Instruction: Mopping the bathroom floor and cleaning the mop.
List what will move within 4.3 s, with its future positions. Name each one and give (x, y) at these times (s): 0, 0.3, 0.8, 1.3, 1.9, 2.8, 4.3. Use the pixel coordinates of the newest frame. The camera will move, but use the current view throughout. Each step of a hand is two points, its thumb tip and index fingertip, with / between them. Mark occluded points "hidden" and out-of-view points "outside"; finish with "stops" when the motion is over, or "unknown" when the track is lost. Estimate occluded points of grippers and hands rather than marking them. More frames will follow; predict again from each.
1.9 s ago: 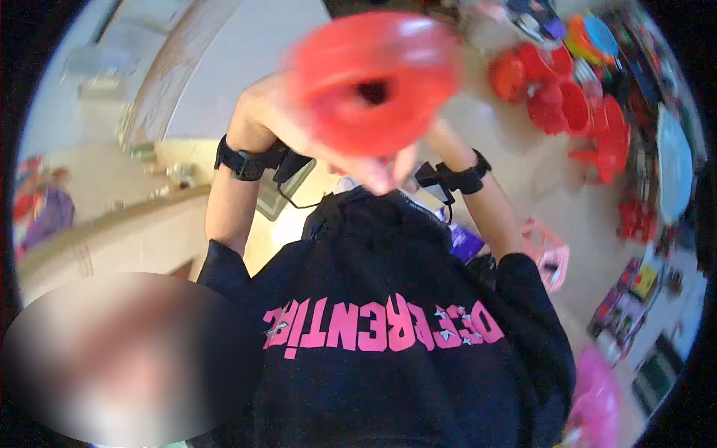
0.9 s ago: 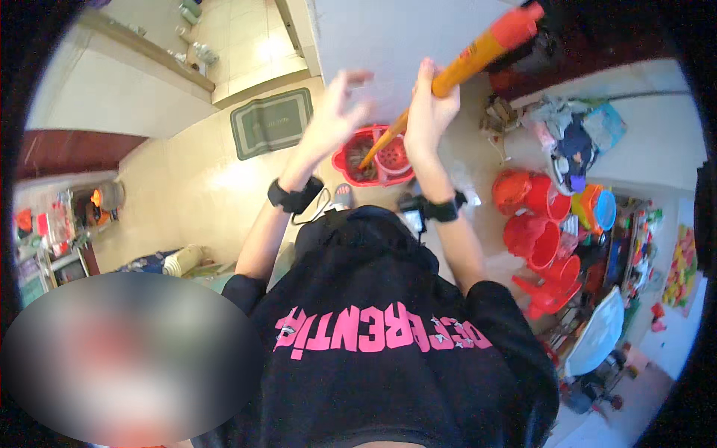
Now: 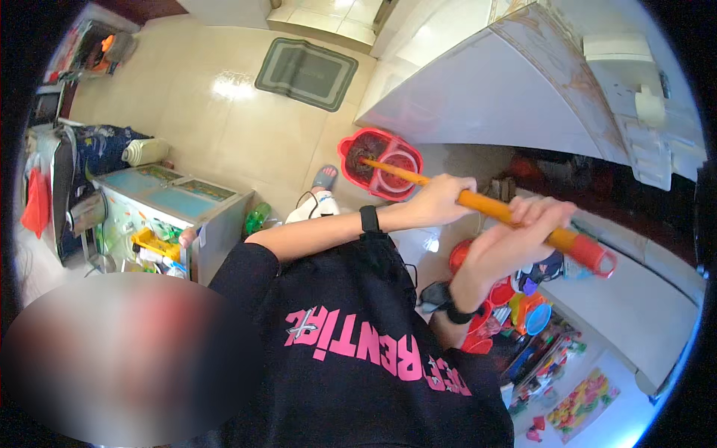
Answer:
string mop with orange handle: (417, 178) (406, 270) (446, 185) (392, 207) (441, 216) (454, 229) (428, 187)
left hand: (469, 209)/(465, 196) (386, 281)/(403, 276) (447, 219)/(450, 200) (398, 168)/(386, 169) (505, 293)/(498, 268) (523, 278)/(490, 269) (436, 197)/(437, 168)
right hand: (561, 202)/(544, 224) (408, 382)/(397, 359) (466, 188)/(478, 175) (442, 190)/(452, 165) (375, 186)/(375, 168) (402, 198)/(411, 173) (473, 187)/(475, 184)

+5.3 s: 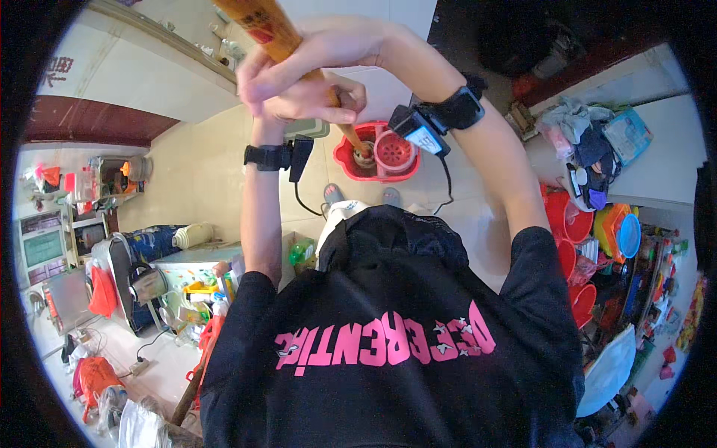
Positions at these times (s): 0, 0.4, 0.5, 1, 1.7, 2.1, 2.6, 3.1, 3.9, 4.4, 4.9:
string mop with orange handle: (341, 121) (266, 59) (333, 119) (245, 46) (272, 75) (339, 32) (298, 131) (252, 137) (295, 118) (306, 100) (266, 117)
left hand: (342, 112)/(350, 103) (332, 85)/(323, 84) (343, 108)/(337, 105) (341, 89)/(338, 89) (347, 112)/(339, 107) (366, 92)/(353, 87) (377, 124)/(374, 112) (335, 179)/(352, 159) (350, 115)/(343, 118) (355, 108)/(351, 101) (345, 111)/(338, 100)
right hand: (248, 87)/(268, 96) (236, 76)/(256, 76) (243, 98)/(260, 91) (220, 68)/(244, 58) (254, 106)/(261, 98) (278, 27)/(289, 32) (315, 52)/(333, 96) (192, 139)/(222, 140) (271, 54)/(283, 61) (292, 31)/(298, 39) outside

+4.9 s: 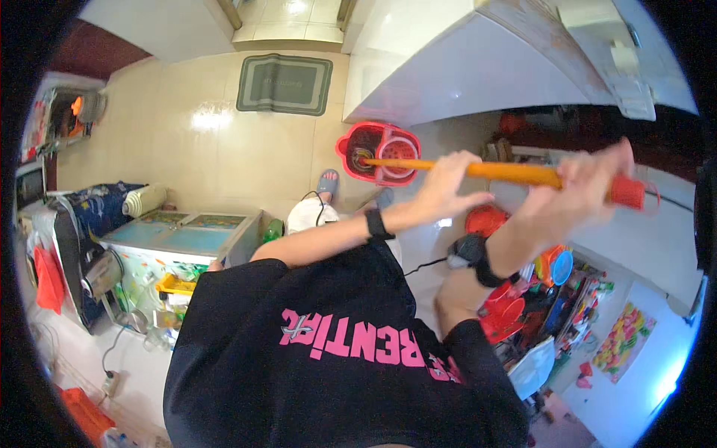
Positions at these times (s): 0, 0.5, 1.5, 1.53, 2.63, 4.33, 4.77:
string mop with orange handle: (423, 165) (405, 160) (398, 160) (403, 155) (469, 170) (520, 175) hidden
left hand: (484, 187)/(473, 166) (475, 195)/(469, 170) (449, 190)/(445, 180) (460, 173)/(454, 161) (491, 142)/(481, 138) (528, 154)/(529, 131) (364, 142)/(354, 145)
right hand: (605, 153)/(605, 153) (607, 159)/(578, 184) (551, 207)/(531, 216) (567, 167)/(540, 190) (604, 114)/(588, 89) (512, 295)/(509, 316) unknown

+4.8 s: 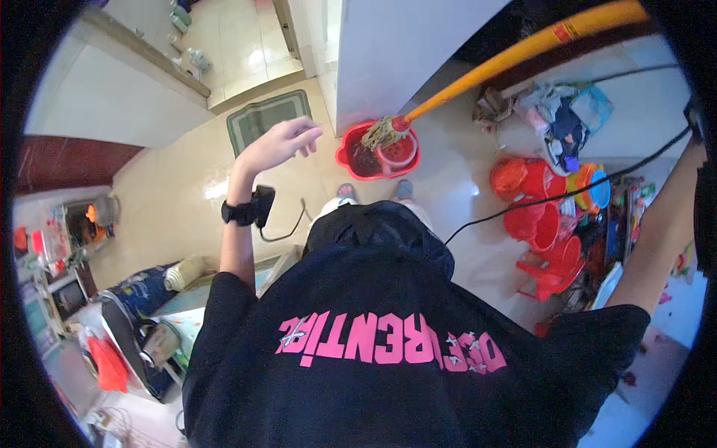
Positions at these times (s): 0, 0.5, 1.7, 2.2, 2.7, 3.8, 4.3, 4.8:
string mop with orange handle: hidden hidden (489, 143) (464, 139) (461, 122) (465, 123) (448, 106) (450, 96)
left hand: (320, 133)/(319, 142) (318, 164)/(320, 173) (539, 145)/(525, 136) (525, 153)/(514, 145) (509, 155)/(509, 150) (527, 153)/(514, 156) (508, 184)/(501, 172) (502, 103)/(494, 89)

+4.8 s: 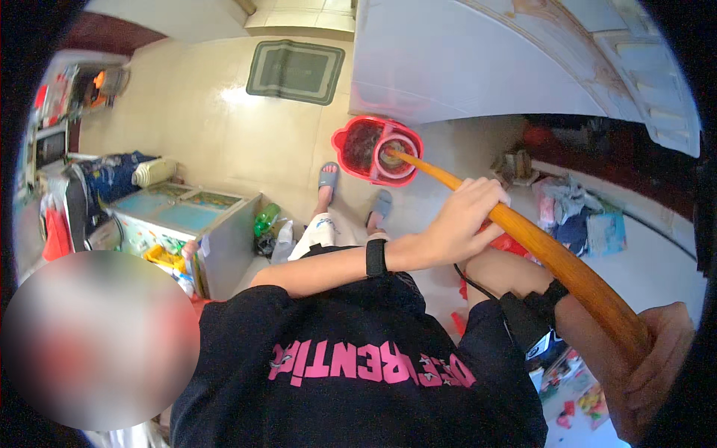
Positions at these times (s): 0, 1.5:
string mop with orange handle: (450, 181) (458, 240)
left hand: (501, 227)/(503, 208) (517, 266)/(519, 252)

